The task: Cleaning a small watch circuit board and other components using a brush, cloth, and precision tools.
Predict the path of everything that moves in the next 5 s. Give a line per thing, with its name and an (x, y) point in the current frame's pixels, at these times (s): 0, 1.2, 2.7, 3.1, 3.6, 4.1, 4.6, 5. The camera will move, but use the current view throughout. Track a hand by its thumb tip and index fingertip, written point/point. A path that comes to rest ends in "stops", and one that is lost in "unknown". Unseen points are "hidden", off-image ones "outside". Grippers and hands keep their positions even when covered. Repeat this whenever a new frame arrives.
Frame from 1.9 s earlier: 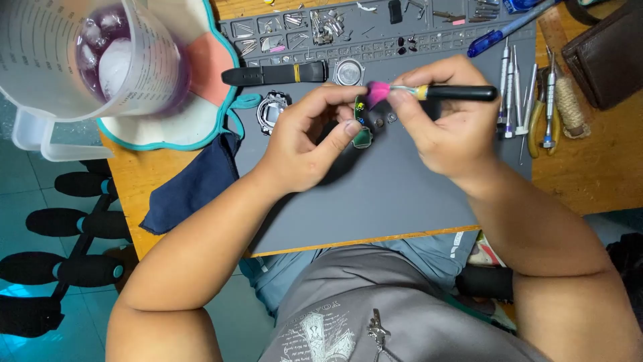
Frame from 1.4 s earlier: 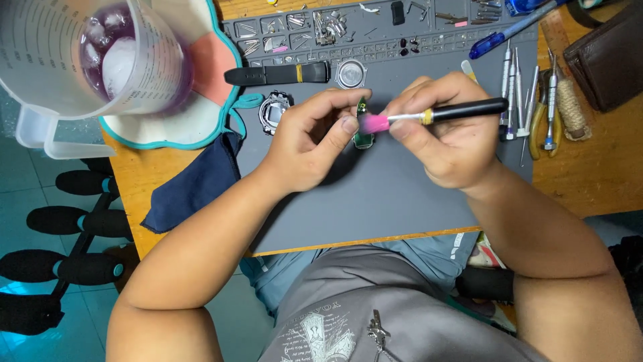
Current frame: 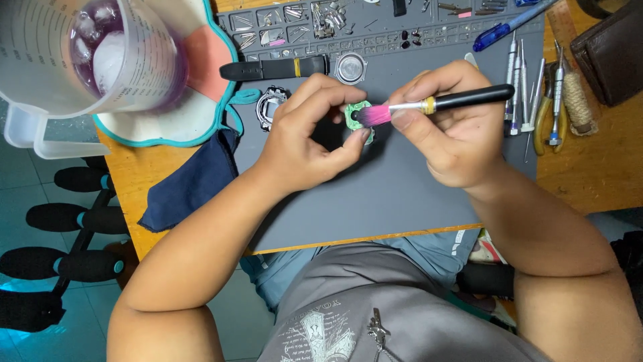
black-handled brush with pink bristles: (436, 104) (435, 88) (423, 127) (428, 125) (440, 105) (433, 103) (426, 111) (439, 101)
right hand: (397, 111)/(416, 98) (400, 99)/(413, 88) (383, 127)/(384, 119) (384, 125)/(384, 115) (398, 98)/(400, 94) (396, 95)/(397, 90) (386, 106)/(389, 102) (389, 91)/(402, 90)

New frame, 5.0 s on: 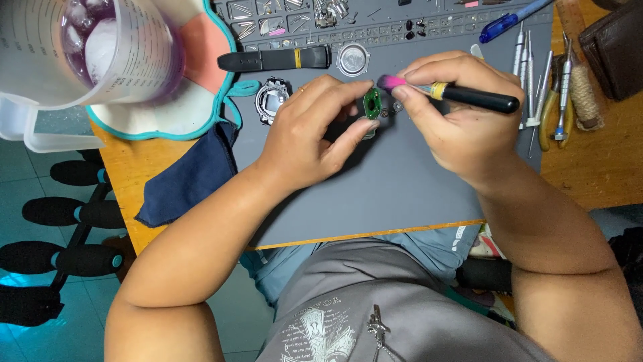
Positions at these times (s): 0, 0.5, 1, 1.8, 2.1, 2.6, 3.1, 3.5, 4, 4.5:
black-handled brush with pink bristles: (446, 92) (446, 100) (443, 105) (465, 110) (452, 113) (453, 115) (454, 132) (451, 129) (445, 123) (452, 121)
small green watch circuit board: (372, 104) (372, 106) (372, 106) (380, 115) (379, 110) (381, 113) (382, 112) (380, 109) stops
left hand: (374, 123)/(370, 87) (373, 124)/(370, 91) (374, 127)/(370, 95) (378, 130)/(378, 97) (379, 125)/(378, 95) (378, 122)/(383, 97) (381, 125)/(381, 97) (380, 124)/(378, 93) stops
right hand: (394, 81)/(407, 81) (387, 93)/(404, 91) (383, 115)/(399, 108) (404, 98)/(427, 101) (400, 96)/(410, 105) (404, 92)/(413, 105) (402, 116)/(409, 123) (402, 112)/(408, 122) (397, 109)/(406, 124) (402, 106)/(409, 116)

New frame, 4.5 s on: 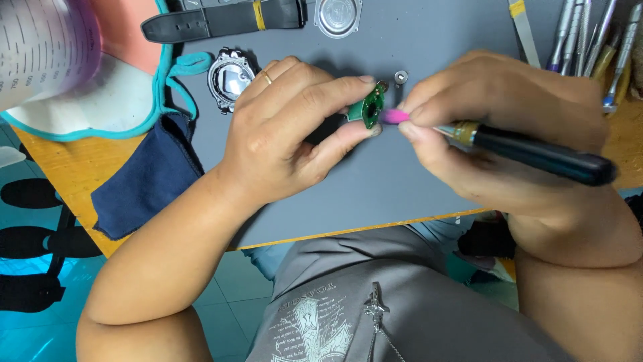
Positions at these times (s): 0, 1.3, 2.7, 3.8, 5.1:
black-handled brush with pink bristles: (482, 136) (454, 178) (438, 190) (514, 127) (469, 179)
small green watch circuit board: (373, 107) (378, 123) (381, 117) (378, 133) (379, 123)
left hand: (373, 124)/(366, 88) (375, 144)/(380, 100) (373, 137)/(380, 95) (377, 151)/(373, 101) (376, 149)/(393, 105)
right hand: (407, 108)/(416, 124) (408, 118)/(404, 132) (402, 166)/(388, 157) (411, 117)/(440, 116) (409, 117)/(411, 143)

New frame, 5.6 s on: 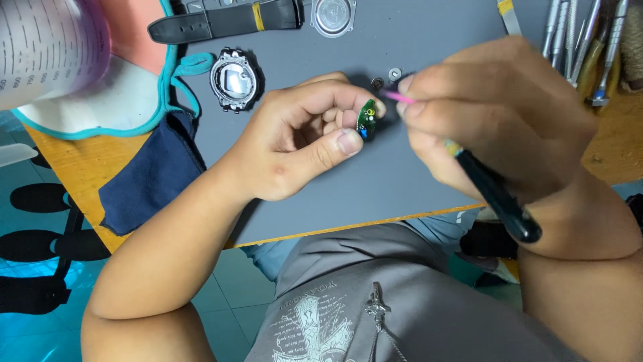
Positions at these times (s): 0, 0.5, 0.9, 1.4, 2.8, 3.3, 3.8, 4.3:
black-handled brush with pink bristles: (462, 156) (465, 141) (465, 170) (460, 148) (461, 142) (481, 155) (465, 164) (466, 134)
left hand: (359, 137)/(378, 114) (362, 141)/(381, 113) (359, 143)/(380, 111) (360, 144)/(377, 111) (356, 137)/(374, 98) (364, 136)/(374, 90) (364, 136)/(375, 93) (361, 146)/(371, 101)
right hand: (411, 95)/(413, 119) (409, 78)/(417, 112) (398, 124)/(411, 140) (396, 107)/(404, 117) (386, 111)/(399, 130) (402, 113)/(419, 126) (386, 130)/(399, 152) (383, 103)/(406, 120)

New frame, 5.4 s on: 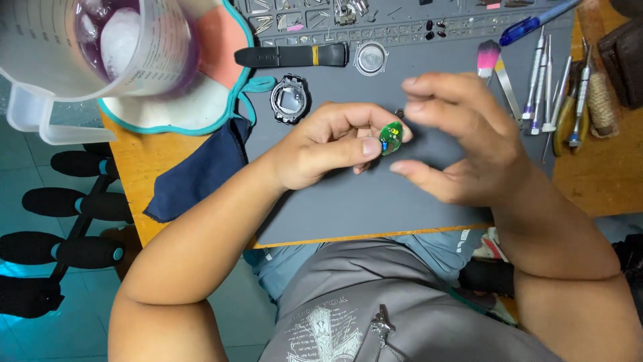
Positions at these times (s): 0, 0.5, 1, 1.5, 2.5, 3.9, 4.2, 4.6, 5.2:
small green watch circuit board: (390, 138) (401, 121) (391, 126) (380, 141) (513, 175) (421, 210) (391, 158) (418, 153) (414, 138)
navy blue cleaning cloth: (198, 173) (198, 173) (198, 173) (199, 181) (411, 183) (416, 234) (433, 202) (443, 165) (420, 146)
left hand: (377, 147)/(404, 141) (377, 119)/(393, 102) (248, 188)/(220, 201) (220, 206)/(222, 207) (382, 164)/(379, 179) (403, 218)/(406, 199) (375, 164)/(380, 163) (401, 159)/(391, 165) (400, 151)/(399, 152)
right hand: (391, 163)/(413, 111) (393, 130)/(419, 100) (388, 132)/(407, 102) (377, 151)/(390, 119) (479, 183)/(618, 200) (451, 209)/(451, 97) (480, 187)/(467, 170) (456, 116)/(467, 141) (426, 142)/(430, 137)

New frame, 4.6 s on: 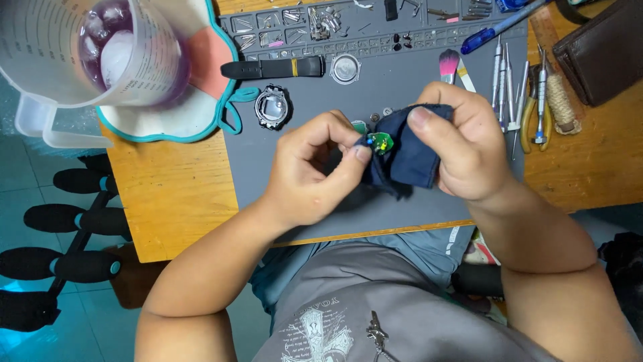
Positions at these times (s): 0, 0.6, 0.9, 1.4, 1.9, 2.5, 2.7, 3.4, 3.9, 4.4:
small green watch circuit board: (379, 143) (377, 131) (382, 136) (381, 140) (377, 140) (383, 140) (387, 138) hidden hidden (387, 123)
navy blue cleaning cloth: (404, 154) (383, 138) (387, 142) (387, 143) (386, 150) (384, 157) (385, 152) (376, 153) (370, 151) (381, 139)
left hand: (363, 148)/(356, 155) (363, 142)/(364, 144) (370, 150)/(369, 150) (367, 146)/(369, 151) (368, 145)/(364, 157) (368, 139)/(369, 148) (370, 139)/(377, 132) (371, 138)/(385, 131) (365, 142)/(362, 137) (364, 144)/(377, 121)
right hand: (414, 111)/(426, 134) (389, 135)/(393, 130) (397, 135)/(393, 131) (393, 130)/(392, 145) (385, 140)/(387, 141) (396, 126)/(393, 142) (399, 127)/(395, 140) (389, 134)/(387, 135) (384, 131)/(379, 137) (395, 122)/(399, 116)

